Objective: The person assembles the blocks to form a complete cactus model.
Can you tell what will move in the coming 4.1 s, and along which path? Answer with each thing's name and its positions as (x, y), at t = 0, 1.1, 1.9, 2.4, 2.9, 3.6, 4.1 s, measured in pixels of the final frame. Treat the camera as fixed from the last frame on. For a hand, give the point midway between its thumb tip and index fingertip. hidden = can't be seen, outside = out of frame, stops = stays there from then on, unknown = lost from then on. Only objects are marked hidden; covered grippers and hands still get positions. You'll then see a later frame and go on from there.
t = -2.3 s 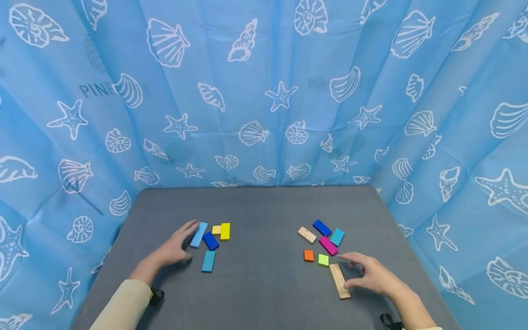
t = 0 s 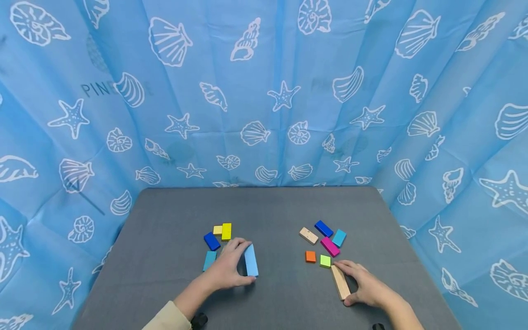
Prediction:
long light blue block: (251, 260) (271, 286) stops
long natural wood block: (341, 281) (340, 281) (326, 261) (303, 252) (284, 249) (270, 256) (270, 255)
left hand: (259, 259) (282, 285) (277, 288) (278, 289) stops
right hand: (343, 283) (342, 283) (328, 261) (305, 252) (286, 249) (272, 255) (272, 254)

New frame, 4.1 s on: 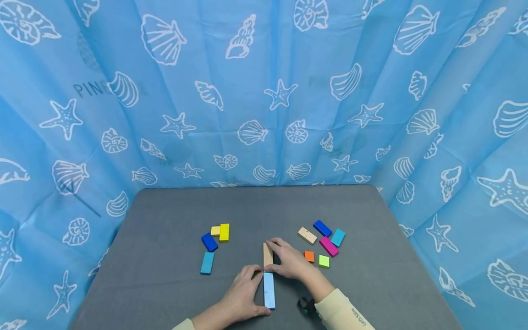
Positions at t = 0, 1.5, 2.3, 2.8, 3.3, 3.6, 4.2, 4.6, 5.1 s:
small orange square block: (309, 256) (309, 256) (303, 252) (289, 241) (274, 235) (269, 236) stops
left hand: (274, 293) (279, 278) stops
right hand: (270, 255) (313, 251) (307, 252) (292, 242) (277, 235) (273, 236) (270, 237) (270, 236) (280, 234)

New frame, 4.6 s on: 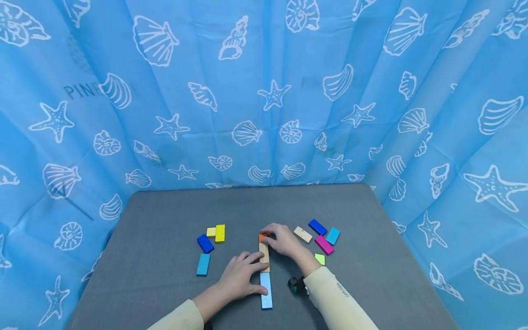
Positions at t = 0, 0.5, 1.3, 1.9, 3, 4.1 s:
short natural wood block: (303, 234) (303, 234) (302, 234) (301, 233) (284, 242) (277, 250)
right hand: (266, 236) (276, 233) (303, 233) (307, 235) (291, 242) (282, 250)

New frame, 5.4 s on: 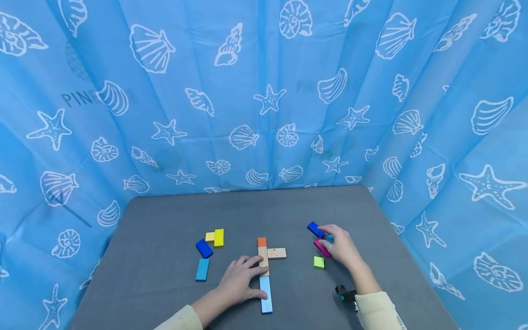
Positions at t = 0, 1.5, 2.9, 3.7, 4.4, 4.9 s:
teal rectangular block: (329, 238) (334, 232) (284, 233) (282, 238) stops
right hand: (324, 235) (339, 231) (288, 232) (285, 236) stops

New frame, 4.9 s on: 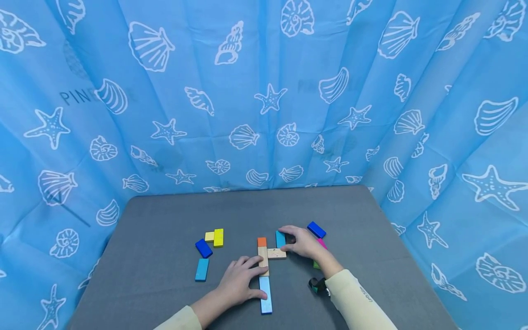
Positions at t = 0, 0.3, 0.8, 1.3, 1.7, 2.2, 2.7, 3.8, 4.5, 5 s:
dark blue rectangular block: (317, 229) (317, 229) (317, 229) (317, 229) (318, 230) (322, 226) (305, 222) (280, 221) stops
right hand: (285, 239) (285, 237) (309, 221) (325, 227) (323, 229) (325, 226) (309, 222) (284, 220) stops

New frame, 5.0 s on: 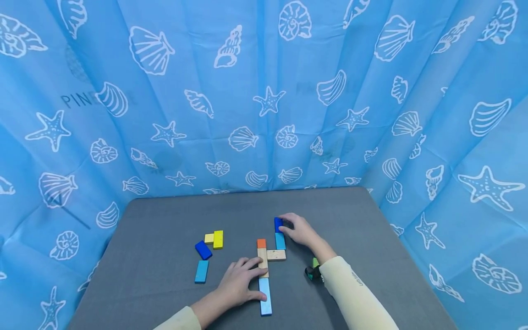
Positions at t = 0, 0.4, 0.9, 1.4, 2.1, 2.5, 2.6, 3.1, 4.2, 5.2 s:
teal rectangular block: (201, 271) (201, 271) (201, 271) (201, 271) (207, 273) (227, 254) (233, 250) (253, 227) (261, 231) (260, 231)
left hand: (275, 283) (276, 284) (256, 269) (216, 269) (216, 275) (234, 255) (240, 250) (259, 228) (264, 226) (273, 265)
right hand: (284, 222) (281, 240) (282, 241) unknown

